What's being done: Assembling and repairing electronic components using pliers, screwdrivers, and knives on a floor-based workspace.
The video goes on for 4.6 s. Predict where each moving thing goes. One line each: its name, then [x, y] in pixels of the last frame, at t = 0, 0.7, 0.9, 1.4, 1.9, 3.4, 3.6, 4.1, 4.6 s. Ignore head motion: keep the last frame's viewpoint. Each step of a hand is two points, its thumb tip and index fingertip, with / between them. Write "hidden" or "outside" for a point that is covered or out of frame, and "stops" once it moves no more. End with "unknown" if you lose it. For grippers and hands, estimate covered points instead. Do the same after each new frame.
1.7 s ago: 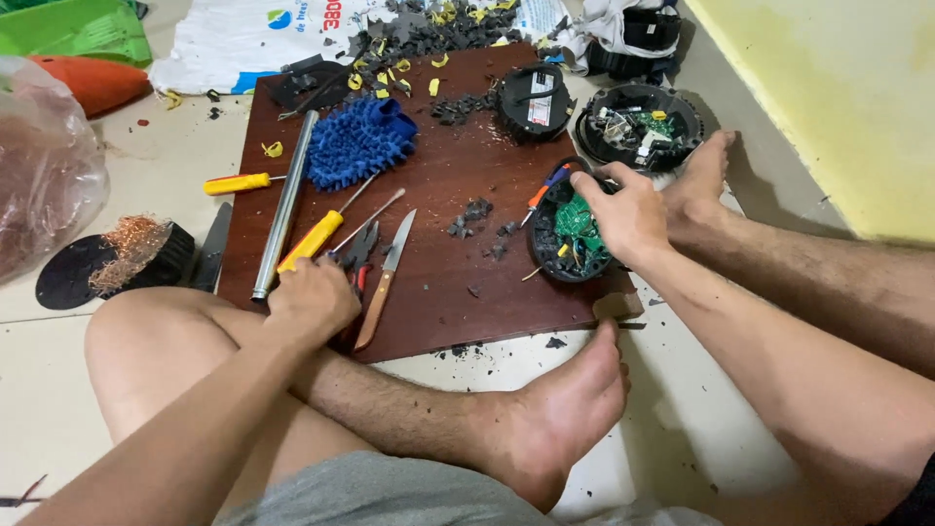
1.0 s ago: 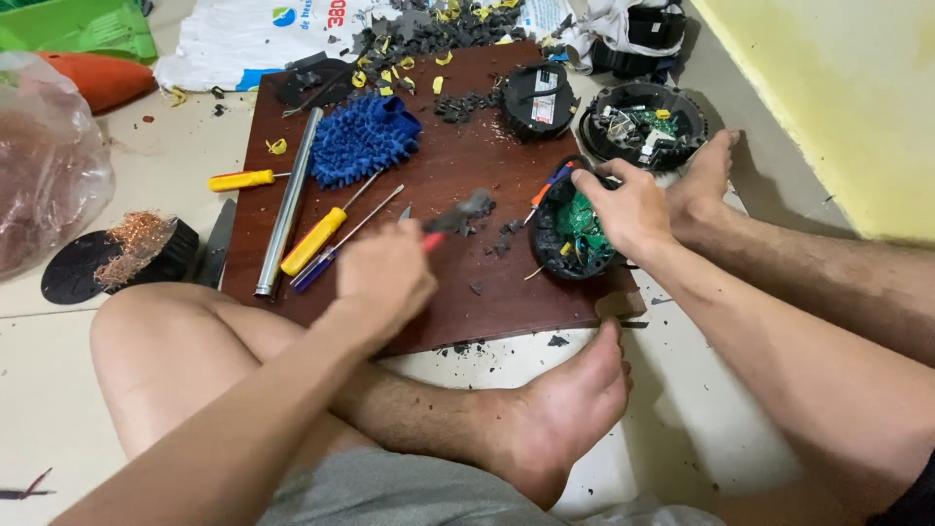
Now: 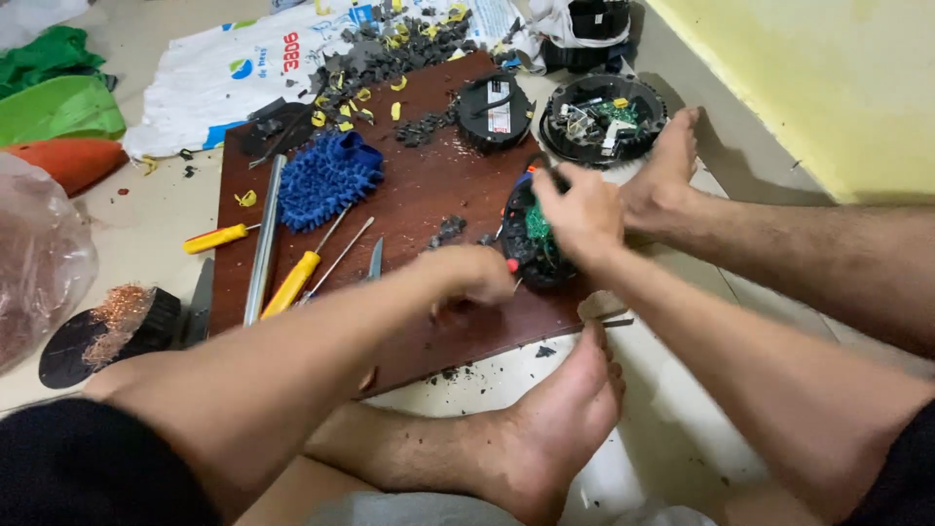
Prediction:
red and black handled pliers: [508, 269] [490, 297] [459, 289] [410, 310] [362, 305] [332, 316] stops
round black housing with green circuit board: [539, 234] [539, 216] [528, 218] [537, 217] [520, 207] [512, 172] [519, 174] [552, 179] [548, 153]
blue microfiber mitt: [329, 180] [329, 180] [329, 180] [329, 180] [329, 180] [329, 180] [329, 180] [324, 193] [465, 234]
wooden-handled knife: [374, 270] [374, 270] [374, 270] [374, 270] [323, 292] [325, 267] stops
small yellow electronic component: hidden [522, 230] [500, 225] [546, 172] [596, 114] hidden hidden hidden hidden
left hand: [486, 285]/[474, 294] [506, 323]/[505, 332] [471, 318]/[466, 316] [432, 331]/[432, 339] [374, 320]/[343, 306] [429, 346]/[424, 345] [458, 286]/[450, 283] [347, 241]/[332, 238] [469, 269]/[483, 231]
right hand: [533, 172]/[542, 180] [546, 154]/[559, 163] [507, 177]/[536, 140] [552, 95]/[558, 103] [540, 187]/[556, 167] [523, 152]/[541, 128] [531, 156]/[549, 135] [553, 166]/[597, 158] [496, 249]/[503, 227]

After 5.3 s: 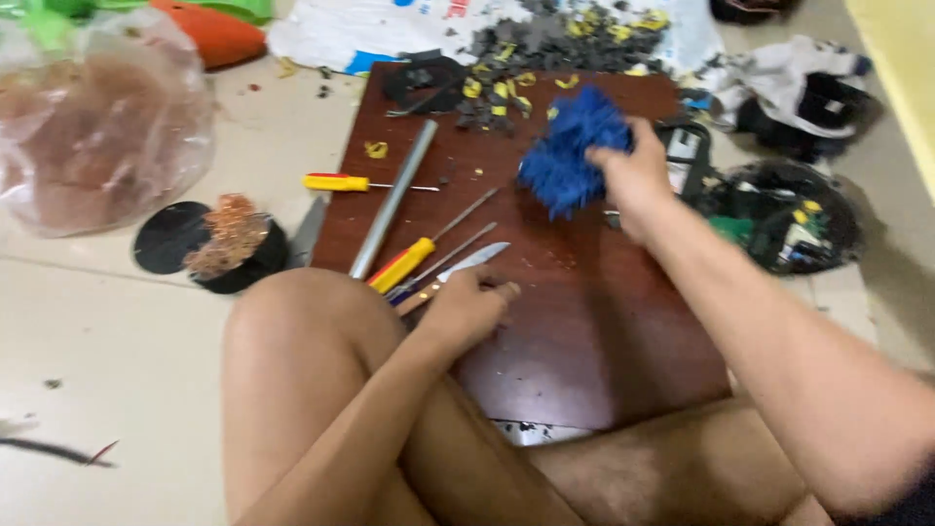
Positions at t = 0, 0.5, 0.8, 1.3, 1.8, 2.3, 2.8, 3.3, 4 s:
round black housing with green circuit board: [726, 234] [726, 234] [720, 221] [695, 304] [686, 316] [695, 302] [674, 319] [687, 320] [666, 329]
blue microfiber mitt: [576, 149] [569, 159] [520, 121] stops
thin screwdriver with dark blue handle: [431, 272] [431, 272] [431, 272] [431, 272] [462, 285] [482, 300] [466, 291] [589, 401] hidden
wooden-handled knife: [444, 278] [444, 278] [444, 278] [444, 278] [479, 285] [491, 286] [479, 277] [494, 285] [494, 285]
left hand: [516, 293]/[507, 288] [500, 308]/[488, 302] [439, 284]/[424, 277] [426, 263]/[419, 262] [427, 262]/[413, 264] [453, 276]/[444, 282] [433, 272]/[422, 272] [538, 331]/[540, 322] [585, 420]/[577, 417]
right hand: [586, 155]/[610, 131] [554, 207]/[572, 146] [745, 186]/[808, 172] [728, 296]/[720, 245] [726, 284]/[734, 262] [728, 288]/[756, 263] [690, 267]/[731, 268] [705, 261]/[705, 259] [683, 264]/[689, 265]

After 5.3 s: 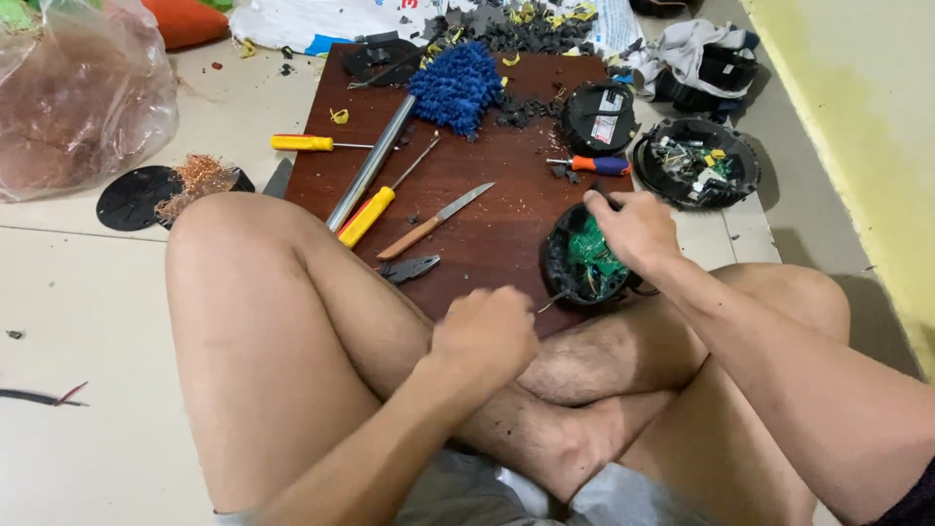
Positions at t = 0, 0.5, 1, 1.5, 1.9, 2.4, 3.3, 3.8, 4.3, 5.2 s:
thin screwdriver with dark blue handle: [544, 307] [546, 324] [541, 307] [536, 293] hidden hidden [561, 319] [557, 326] [562, 307] [526, 275]
left hand: [522, 323]/[527, 323] [519, 333]/[521, 330] [525, 325]/[525, 316] [525, 310]/[534, 314] [530, 301]/[521, 297] [520, 325]/[529, 326] [553, 339]/[559, 335] [535, 344]/[552, 337] [555, 316]/[562, 312] [516, 287]/[524, 285]
right hand: [589, 199]/[594, 212] [564, 202]/[582, 209] [560, 203]/[574, 210] [570, 203]/[590, 210] [575, 205]/[582, 225] [573, 201]/[579, 214] [591, 194]/[607, 205] [594, 196]/[600, 212] [607, 191]/[617, 202] [597, 237]/[641, 235]

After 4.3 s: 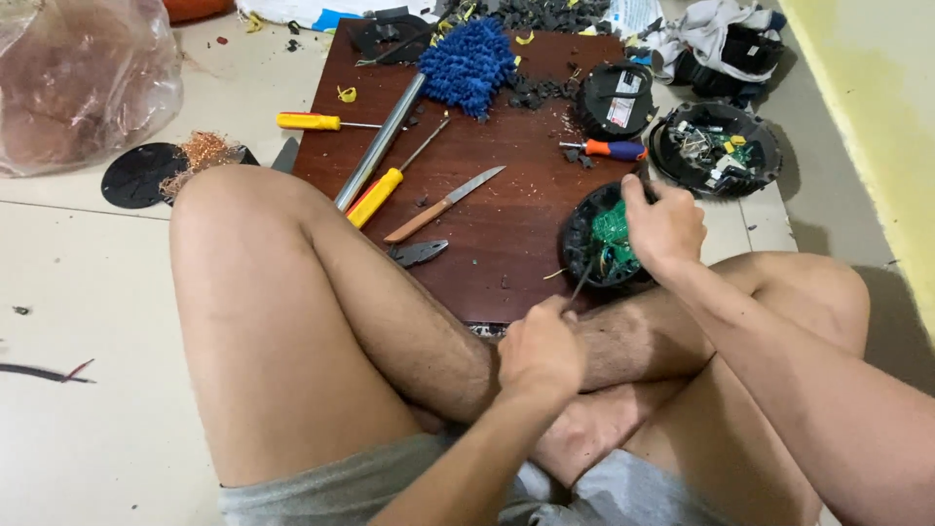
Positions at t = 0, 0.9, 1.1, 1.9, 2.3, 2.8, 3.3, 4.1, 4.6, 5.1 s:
round black housing with green circuit board: [609, 240] [612, 241] [627, 210] [605, 178] [616, 237] [607, 255] [597, 259] [611, 252] [602, 255] [595, 258]
thin screwdriver with dark blue handle: [571, 301] [536, 267] [486, 242] [488, 246] [520, 282] [539, 275] [546, 287] [558, 305] [546, 290] [534, 273]
left hand: [565, 310]/[571, 306] [526, 279]/[534, 277] [475, 238]/[490, 236] [473, 240]/[488, 232] [518, 295]/[531, 276] [516, 287]/[524, 294] [497, 271]/[491, 283] [551, 323]/[555, 319] [508, 303]/[512, 303] [503, 270]/[497, 278]
right hand: [622, 184]/[631, 196] [610, 231]/[654, 230] [645, 202]/[680, 205] [624, 193]/[641, 171] [627, 207]/[662, 201] [606, 198]/[611, 220] [591, 206]/[592, 214] [602, 203]/[606, 208] [601, 202]/[603, 206] [578, 207]/[581, 212]

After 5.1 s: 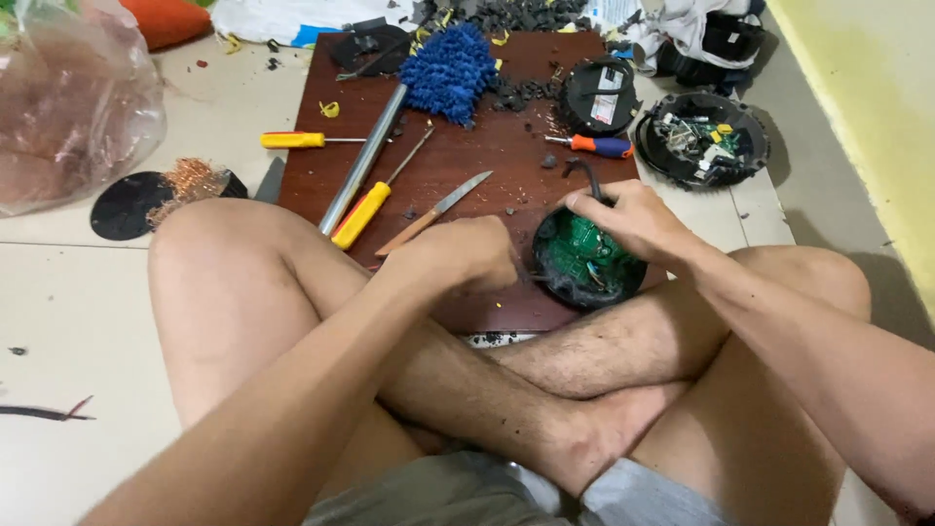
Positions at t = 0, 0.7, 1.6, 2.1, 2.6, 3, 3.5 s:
round black housing with green circuit board: [587, 254] [585, 267] [603, 250] [600, 251] [605, 247] stops
thin screwdriver with dark blue handle: [526, 275] hidden [551, 315] [547, 287] [556, 288] [555, 307] [574, 316]
left hand: [494, 274]/[489, 282] [483, 278]/[488, 279] [559, 322]/[560, 318] [531, 300]/[531, 302] [555, 303]/[552, 297] [542, 331]/[552, 319] [566, 332]/[573, 320]
right hand: [566, 204]/[571, 207] [553, 217]/[554, 218] [590, 196]/[597, 206] [586, 196]/[595, 202] [606, 187]/[611, 203] [614, 188]/[619, 193] [619, 179]/[627, 187]

